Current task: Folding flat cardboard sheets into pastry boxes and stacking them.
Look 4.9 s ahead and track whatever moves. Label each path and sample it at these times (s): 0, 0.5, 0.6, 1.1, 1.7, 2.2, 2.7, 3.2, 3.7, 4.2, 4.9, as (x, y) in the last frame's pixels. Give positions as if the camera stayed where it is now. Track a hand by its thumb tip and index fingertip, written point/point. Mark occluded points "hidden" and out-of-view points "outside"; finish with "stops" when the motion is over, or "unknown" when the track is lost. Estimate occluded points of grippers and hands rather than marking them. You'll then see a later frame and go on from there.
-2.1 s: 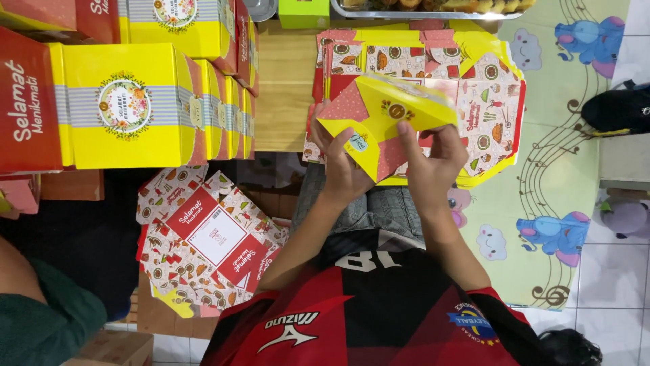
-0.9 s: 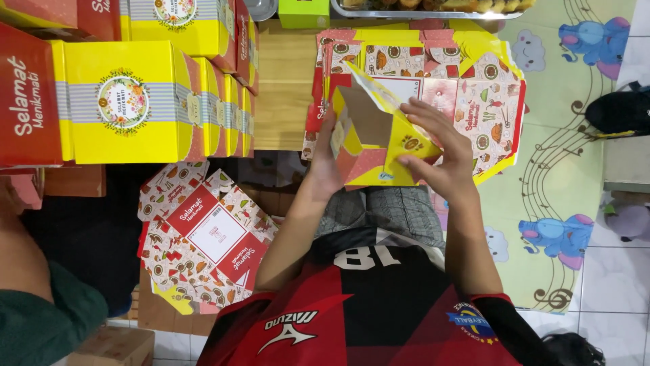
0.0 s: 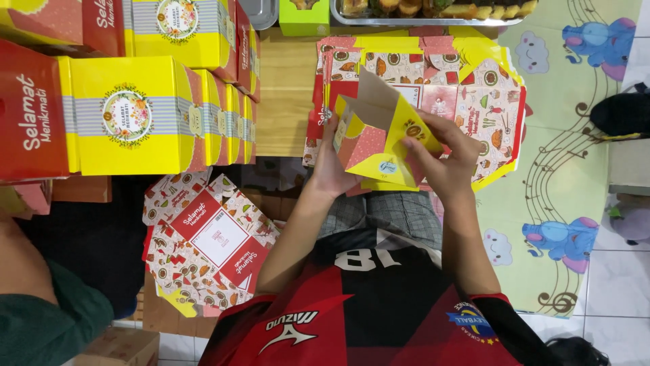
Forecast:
yellow cardboard pastry box: (384, 134) (371, 124) (375, 120) (409, 136) (398, 153) (387, 170) (384, 161) (389, 101) (387, 113) (383, 111) (380, 104)
left hand: (329, 114)/(364, 121) (329, 119)/(339, 110) (346, 135)/(332, 110) (398, 172)/(365, 98) (366, 180)/(349, 118) (362, 207)/(349, 136) (360, 196)/(341, 134) (365, 131)/(362, 95) (363, 131)/(358, 105) (358, 125)/(360, 109) (380, 134)/(376, 118)
right hand: (405, 138)/(420, 114) (413, 159)/(418, 108) (404, 165)/(418, 98) (456, 153)/(435, 128) (408, 186)/(447, 119) (404, 206)/(457, 133) (405, 201)/(443, 141) (401, 122)/(418, 108) (412, 128)/(420, 106) (395, 135)/(432, 104) (399, 132)/(421, 103)

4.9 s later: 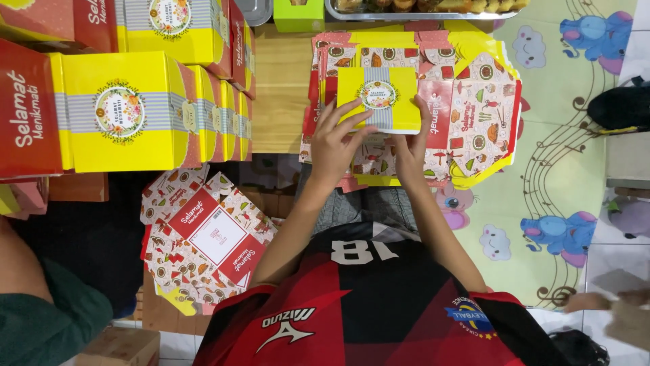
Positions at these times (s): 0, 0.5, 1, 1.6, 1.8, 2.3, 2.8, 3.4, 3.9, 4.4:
left hand: (377, 129)/(372, 113) (371, 124)/(365, 115) (370, 131)/(367, 115) (363, 123)/(365, 115) (357, 122)/(362, 109) (341, 122)/(346, 112) (339, 124)/(350, 118) (347, 128)/(337, 101) (338, 135)/(336, 107) (332, 132)/(340, 105)
right hand: (396, 128)/(418, 98) (390, 137)/(413, 98) (396, 134)/(419, 92) (391, 136)/(413, 95) (395, 135)/(424, 94) (395, 138)/(418, 94) (394, 135)/(416, 95) (406, 122)/(417, 96) (403, 125)/(412, 98) (382, 129)/(362, 116)

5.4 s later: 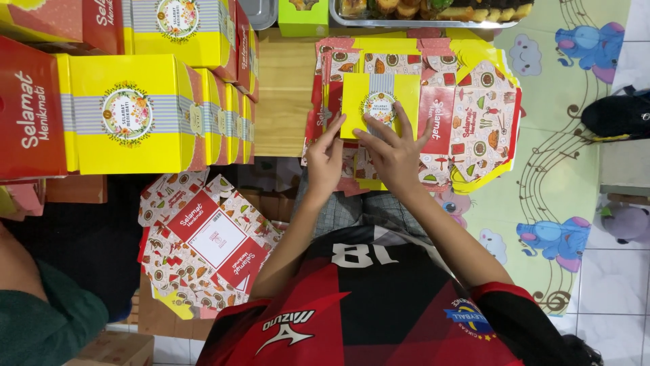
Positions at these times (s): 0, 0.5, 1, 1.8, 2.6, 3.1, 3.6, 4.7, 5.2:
left hand: (338, 136)/(344, 111) (338, 137)/(345, 112) (342, 136)/(343, 116) (350, 143)/(350, 118) (347, 144)/(366, 124) (357, 142)/(340, 114) (353, 133)/(337, 104) (332, 114)/(331, 107) (333, 121)/(331, 111)
right hand: (363, 138)/(355, 132) (362, 140)/(355, 132) (362, 140)/(354, 133) (362, 144)/(356, 135) (377, 139)/(369, 129) (397, 137)/(402, 117) (386, 140)/(398, 113) (368, 127)/(367, 121) (343, 126)/(336, 104)

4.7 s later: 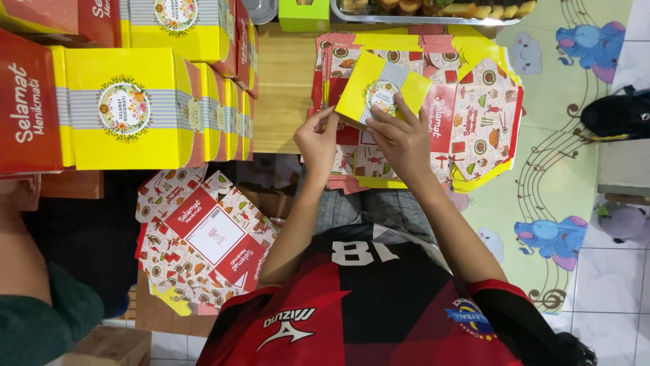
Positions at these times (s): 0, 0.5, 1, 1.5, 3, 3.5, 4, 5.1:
left hand: (335, 112)/(333, 105) (336, 119)/(333, 109) (334, 120)/(332, 112) (331, 119)/(332, 111) (341, 122)/(340, 111) (359, 125)/(347, 108) (348, 113)/(339, 93) (359, 125)/(370, 109)
right hand: (370, 126)/(369, 120) (346, 125)/(339, 102) (341, 116)/(340, 105) (342, 110)/(337, 108) (349, 117)/(342, 109) (352, 113)/(344, 108) (418, 115)/(442, 86) (396, 132)/(389, 125)

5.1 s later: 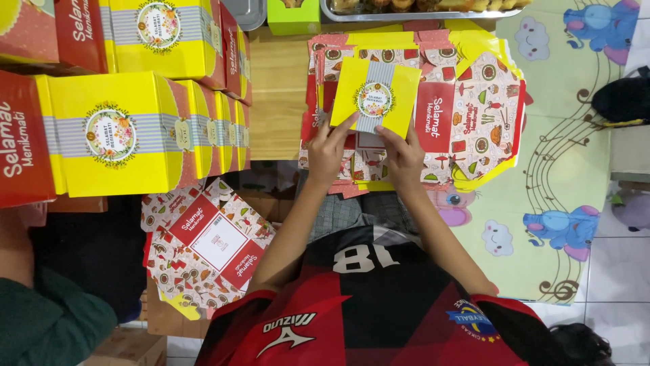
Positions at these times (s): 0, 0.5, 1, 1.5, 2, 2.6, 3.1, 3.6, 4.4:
yellow cardboard pastry box: (375, 100) (366, 111) (375, 136) (333, 139) (338, 131) (307, 105) (159, 4) (111, 6) (107, 3)
left hand: (347, 129)/(357, 113) (356, 146)/(337, 121) (356, 160)/(312, 105) (310, 147)/(289, 124) (314, 148)/(290, 139) (249, 147)/(255, 121) (235, 104)/(245, 68) (229, 111)/(243, 75) (284, 116)/(283, 95)
right hand: (386, 134)/(377, 128) (402, 141)/(398, 136) (404, 152)/(406, 125) (372, 170)/(407, 110) (370, 151)/(389, 123) (336, 127)/(353, 87) (208, 26)/outside (175, 25)/outside (288, 62)/(277, 32)

